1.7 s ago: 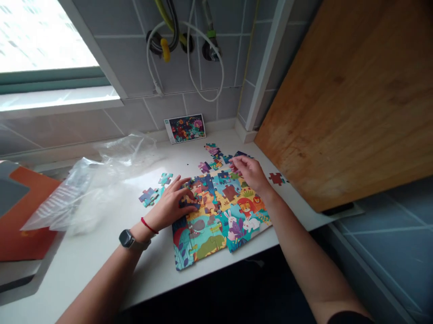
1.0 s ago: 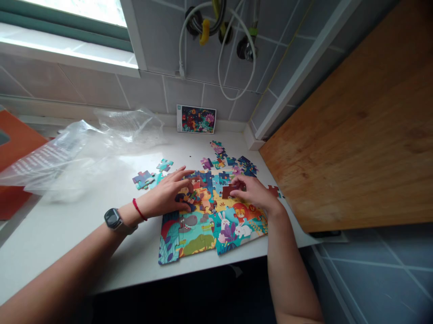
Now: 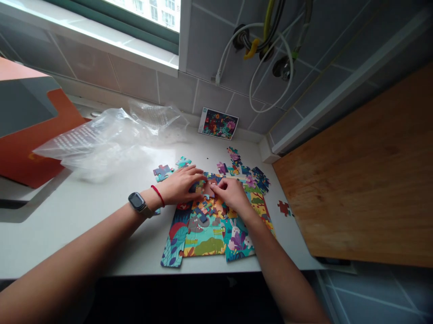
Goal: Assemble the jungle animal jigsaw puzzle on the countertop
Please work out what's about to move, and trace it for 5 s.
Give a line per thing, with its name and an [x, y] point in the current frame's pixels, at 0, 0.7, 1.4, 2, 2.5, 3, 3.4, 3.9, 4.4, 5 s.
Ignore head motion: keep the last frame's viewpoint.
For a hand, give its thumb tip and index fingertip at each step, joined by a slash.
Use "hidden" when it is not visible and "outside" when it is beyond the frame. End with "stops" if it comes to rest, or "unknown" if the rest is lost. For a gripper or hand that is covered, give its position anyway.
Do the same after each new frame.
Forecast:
brown puzzle piece: [208, 189] [211, 189] [211, 188] [211, 188] [210, 188] [211, 187] [208, 206] stops
reddish-brown puzzle piece: [284, 208] [284, 208] [284, 208] [284, 208] [284, 208] [284, 208] [284, 208] [284, 207] [282, 205] [273, 196]
left hand: [205, 194]/[207, 181] [206, 196]/[205, 187] [207, 196]/[204, 186] [208, 197]/[205, 185] [207, 197]/[204, 184] [206, 195]/[203, 183] [202, 210]/[203, 197] [208, 198]/[207, 186] [209, 191]/[207, 185] [206, 187]/[206, 182]
right hand: [211, 186]/[217, 192] [218, 188]/[217, 186] [217, 192]/[218, 192] [216, 192]/[219, 191] [218, 185]/[219, 190] [217, 183]/[218, 190] [271, 196]/[269, 188] [290, 216]/[285, 209] [281, 211]/[278, 202] [277, 199]/[277, 195]

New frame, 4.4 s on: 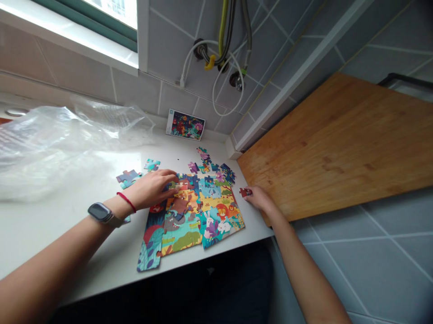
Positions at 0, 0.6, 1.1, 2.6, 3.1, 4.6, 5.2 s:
reddish-brown puzzle piece: [246, 193] [238, 186] [191, 178] [188, 179] [191, 176] [186, 187] [186, 188]
left hand: [182, 189]/[180, 184] [179, 186]/[179, 182] [180, 186]/[180, 181] [183, 177]/[178, 171] [186, 179]/[181, 170] [179, 196]/[180, 181] [178, 196]/[179, 186]
right hand: [245, 198]/[242, 191] [241, 188]/[241, 185] [198, 178]/[195, 170] [188, 190]/[184, 176] [192, 180]/[193, 177] [195, 181]/[188, 180] [190, 188]/[186, 184]

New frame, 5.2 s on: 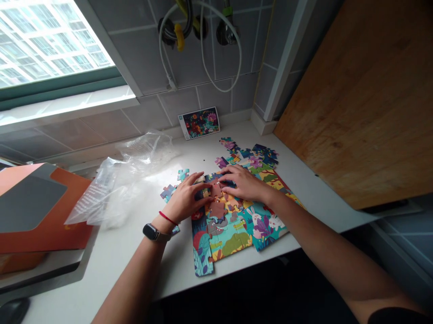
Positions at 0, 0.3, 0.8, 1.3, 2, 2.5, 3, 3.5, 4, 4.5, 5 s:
left hand: [213, 199]/[212, 188] [212, 199]/[212, 189] [210, 195]/[212, 188] [208, 193]/[209, 185] [217, 225]/[211, 202] [217, 219]/[212, 199] [216, 210]/[210, 197] [221, 218]/[208, 202] [221, 220]/[210, 209] [210, 236]/[202, 226] [175, 225]/[163, 222]
right hand: [222, 187]/[217, 183] [221, 186]/[218, 183] [222, 183]/[219, 181] [225, 176]/[221, 176] [223, 179]/[219, 178] [223, 181]/[218, 179] [220, 192]/[215, 184] [221, 197]/[212, 187] [221, 197]/[214, 186] [222, 198]/[214, 186] [222, 200]/[216, 197]

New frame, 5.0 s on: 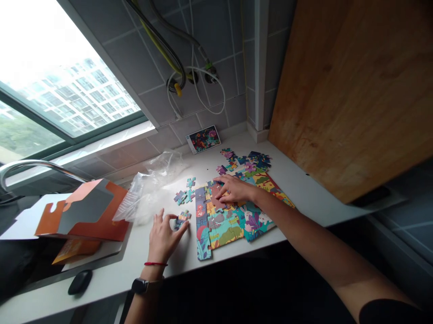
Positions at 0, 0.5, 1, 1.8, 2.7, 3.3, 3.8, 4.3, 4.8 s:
left hand: [185, 222]/[176, 220] [211, 211]/[213, 204] [220, 209]/[224, 203] [189, 203]/[190, 189] [211, 252]/[212, 218] [202, 197]/[201, 183] [205, 202]/[200, 183] [204, 200]/[202, 186] [203, 204]/[202, 187]
right hand: [221, 201]/[216, 198] [219, 200]/[214, 194] [222, 178]/[217, 179] [221, 178]/[218, 177] [221, 196]/[216, 185] stops

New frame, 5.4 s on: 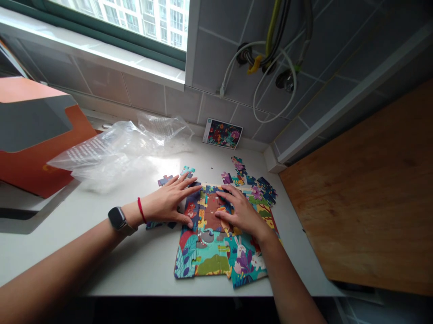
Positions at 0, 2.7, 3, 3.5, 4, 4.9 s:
right hand: [216, 212]/[214, 193] [233, 189]/[235, 181] [231, 190]/[232, 183] [233, 190]/[234, 181] [230, 192]/[231, 183] [234, 191]/[234, 184]

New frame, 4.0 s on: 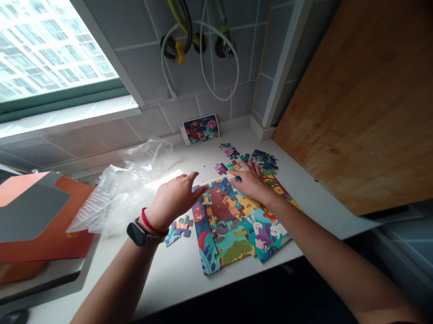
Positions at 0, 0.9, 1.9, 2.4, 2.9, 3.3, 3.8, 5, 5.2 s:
teal and yellow puzzle piece: hidden [238, 164] [228, 167] [231, 166] [229, 162] [229, 185] [229, 230] [239, 251] [239, 251]
left hand: [206, 186]/[197, 176] [210, 198]/[208, 181] [208, 192]/[205, 172] [201, 191]/[199, 171] [201, 190]/[200, 170] [224, 194]/[226, 178] [231, 229]/[230, 228] [239, 258]/[242, 249] [241, 258]/[242, 248]
right hand: [230, 179]/[228, 171] [232, 177]/[231, 170] [228, 170]/[230, 168] [227, 173]/[233, 166] [223, 165]/[230, 161] [226, 189]/[235, 184] [269, 254]/[256, 215] [265, 246]/[258, 219] [265, 245]/[258, 220]

